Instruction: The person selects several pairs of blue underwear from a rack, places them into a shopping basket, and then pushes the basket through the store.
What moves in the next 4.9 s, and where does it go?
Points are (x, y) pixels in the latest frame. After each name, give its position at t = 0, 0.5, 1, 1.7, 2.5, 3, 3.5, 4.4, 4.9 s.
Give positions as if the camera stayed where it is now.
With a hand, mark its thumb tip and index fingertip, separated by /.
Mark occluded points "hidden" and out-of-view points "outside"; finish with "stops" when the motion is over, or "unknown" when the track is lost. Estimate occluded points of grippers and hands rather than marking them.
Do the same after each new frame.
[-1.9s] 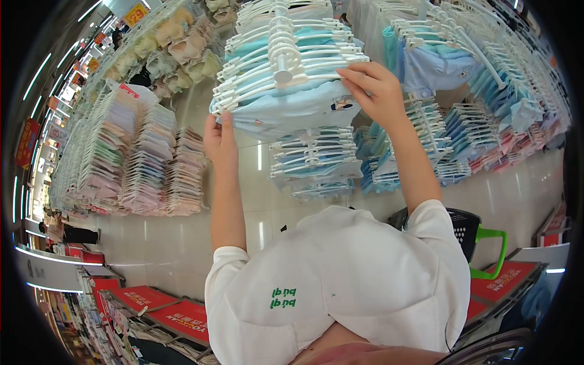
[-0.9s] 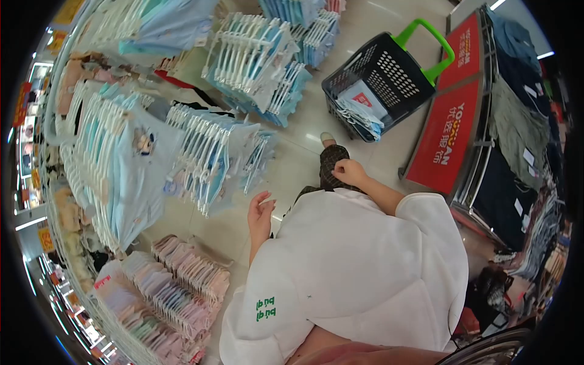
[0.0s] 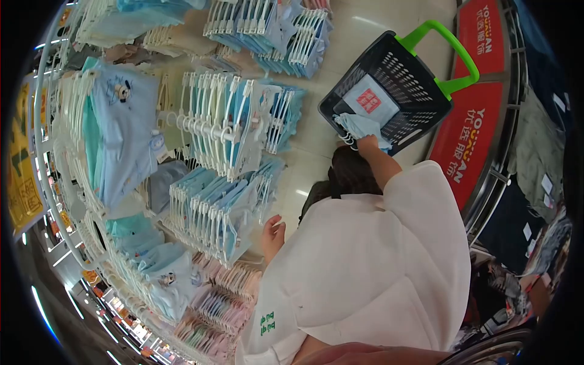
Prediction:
pale blue underwear on a white hanger: (362, 128) (362, 132) (350, 134) (213, 202) (132, 143) (128, 131) (130, 152) stops
blue cartoon-print underwear on a white hanger: hidden hidden hidden (342, 189) (342, 189) (342, 189) (342, 189) (366, 131) (362, 129)
left hand: (283, 225)/(279, 218) (283, 222)/(280, 216) (274, 210)/(270, 198) (167, 252)/(161, 236) (111, 234)/(111, 221) (109, 221)/(115, 217) (183, 244)/(160, 250) (273, 226)/(274, 228) (279, 239)/(281, 243)
right hand: (362, 146)/(361, 145) (357, 148)/(358, 144) (373, 140)/(373, 134) (238, 164)/(224, 158) (91, 102)/(86, 99) (86, 105)/(71, 98) (290, 134)/(298, 131) (365, 155)/(366, 150) (362, 148)/(364, 144)

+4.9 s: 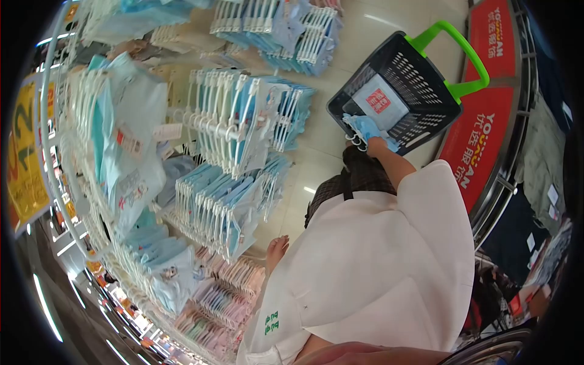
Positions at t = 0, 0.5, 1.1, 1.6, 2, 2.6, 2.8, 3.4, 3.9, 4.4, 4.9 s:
blue cartoon-print underwear on a white hanger: (370, 130) (369, 137) (367, 118) (254, 168) (141, 186) (120, 189) (122, 183) (126, 173) (130, 164) (135, 157) (136, 151)
left hand: (282, 238)/(283, 241) (292, 248)/(294, 248) (311, 267)/(313, 265) (235, 242)/(210, 231) (127, 218)/(111, 210) (122, 230)/(117, 223) (127, 225)/(123, 218) (122, 226)/(122, 218) (123, 220)/(123, 213) (126, 218)/(125, 212) (120, 217)/(121, 211)
right hand: (369, 149)/(371, 146) (369, 156)/(370, 150) (380, 123)/(382, 121) (309, 106)/(301, 106) (145, 65)/(150, 70) (95, 93)/(100, 97) (95, 105)/(97, 104) (103, 99)/(99, 86) (98, 104)/(95, 87) (100, 102)/(98, 85) (95, 103)/(93, 86)

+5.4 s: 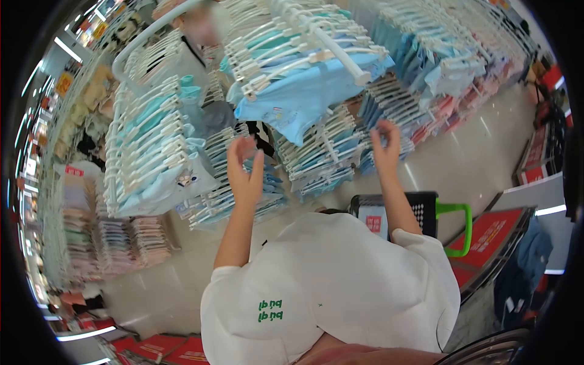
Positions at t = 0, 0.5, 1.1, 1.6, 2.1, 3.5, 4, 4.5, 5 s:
blue underwear with round print on a white hanger: (358, 231) (358, 231) (362, 237) (362, 236) (361, 240) (322, 200) (316, 168) (331, 150) (310, 91)
blue cartoon-print underwear on a white hanger: hidden hidden (363, 247) (364, 247) (363, 251) (354, 230) (354, 191) (360, 176) (353, 175)
left hand: (260, 151)/(244, 136) (286, 228)/(286, 230) (270, 242)/(271, 244) (270, 242)/(270, 244) (269, 245)/(269, 245) (316, 222)/(316, 212) (307, 202)/(301, 199) (308, 188)/(305, 181) (277, 192)/(273, 190)
right hand: (372, 133)/(381, 124) (363, 248)/(367, 249) (353, 252)/(358, 250) (354, 250)/(357, 248) (354, 252)/(355, 251) (382, 236)/(378, 229) (383, 181)/(373, 178) (392, 132)/(383, 133) (382, 61)/(373, 62)

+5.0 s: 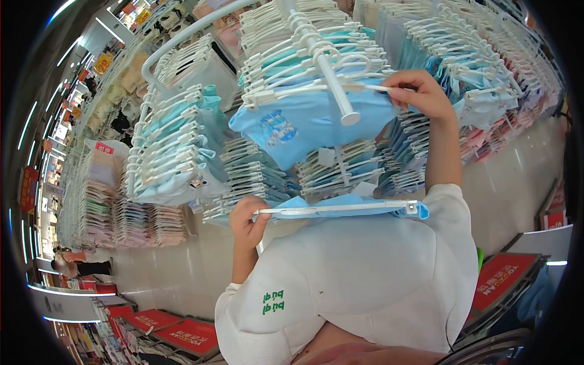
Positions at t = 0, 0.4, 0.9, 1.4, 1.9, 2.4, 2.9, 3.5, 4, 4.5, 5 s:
blue underwear with round print on a white hanger: (312, 119) (309, 119) (326, 133) (313, 119) (323, 124) (299, 103) stops
blue cartoon-print underwear on a white hanger: (347, 207) (342, 202) (345, 200) (344, 190) (344, 171) (359, 165) (357, 152) (337, 140) (326, 135) stops
left hand: (271, 211)/(267, 208) (272, 208)/(267, 207) (276, 201)/(273, 198) (272, 194)/(268, 191) (270, 174)/(265, 172) (296, 159)/(292, 155) (303, 147)/(298, 139) (282, 136)/(277, 129) (281, 138)/(269, 117) (280, 139)/(263, 110) (277, 138)/(258, 108)
right hand: (392, 92)/(383, 92) (381, 90)/(368, 86) (399, 97)/(386, 92) (376, 92)/(366, 86) (393, 89)/(386, 79) (425, 162)/(415, 143) (428, 133)/(423, 125) (398, 109)/(392, 102) (386, 104)/(387, 75) (326, 110)/(332, 51) (322, 103)/(342, 40)

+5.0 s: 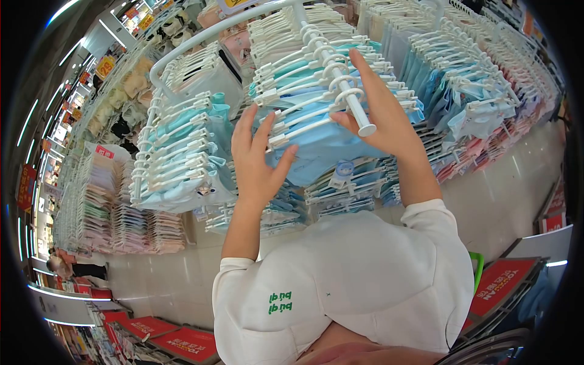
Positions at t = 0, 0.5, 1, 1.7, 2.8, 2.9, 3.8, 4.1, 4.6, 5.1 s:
black shopping basket with green handle: (477, 265) (477, 265) (477, 265) (477, 265) (435, 283) (431, 281) (375, 321) (337, 328) (280, 357) (247, 362)
left hand: (292, 147)/(274, 117) (291, 145)/(268, 110) (291, 143)/(267, 111) (285, 159)/(258, 133) (336, 270)/(332, 269) (336, 271)/(331, 268) (336, 310)/(336, 303) (319, 323)/(328, 310) (310, 341)/(313, 328) (273, 343)/(277, 332)
right hand: (338, 114)/(358, 55) (333, 115)/(344, 59) (334, 108)/(343, 53) (341, 113)/(359, 68) (460, 299)/(474, 298) (465, 301)/(481, 301) (384, 333)/(389, 337) (336, 330)/(341, 333) (319, 350)/(327, 350) (284, 349)/(287, 349)

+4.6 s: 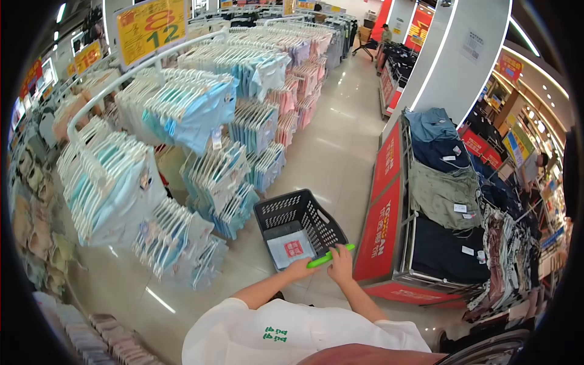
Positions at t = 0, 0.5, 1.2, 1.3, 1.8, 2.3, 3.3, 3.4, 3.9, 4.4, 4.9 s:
black shopping basket with green handle: (299, 232) (304, 268) (290, 322) (287, 329) (278, 357) (254, 363) (172, 341) (164, 336) (131, 304) (107, 290) (90, 259)
left hand: (321, 270)/(310, 267) (308, 311)/(298, 304) outside outside outside outside outside outside (153, 342)/(153, 344) (122, 321)/(122, 319) (94, 289)/(95, 289)
right hand: (333, 262)/(334, 251) (322, 308)/(324, 305) outside outside outside outside outside/(213, 364) (202, 362)/(201, 357) (156, 333)/(155, 329) (121, 316)/(122, 314) (97, 285)/(97, 282)

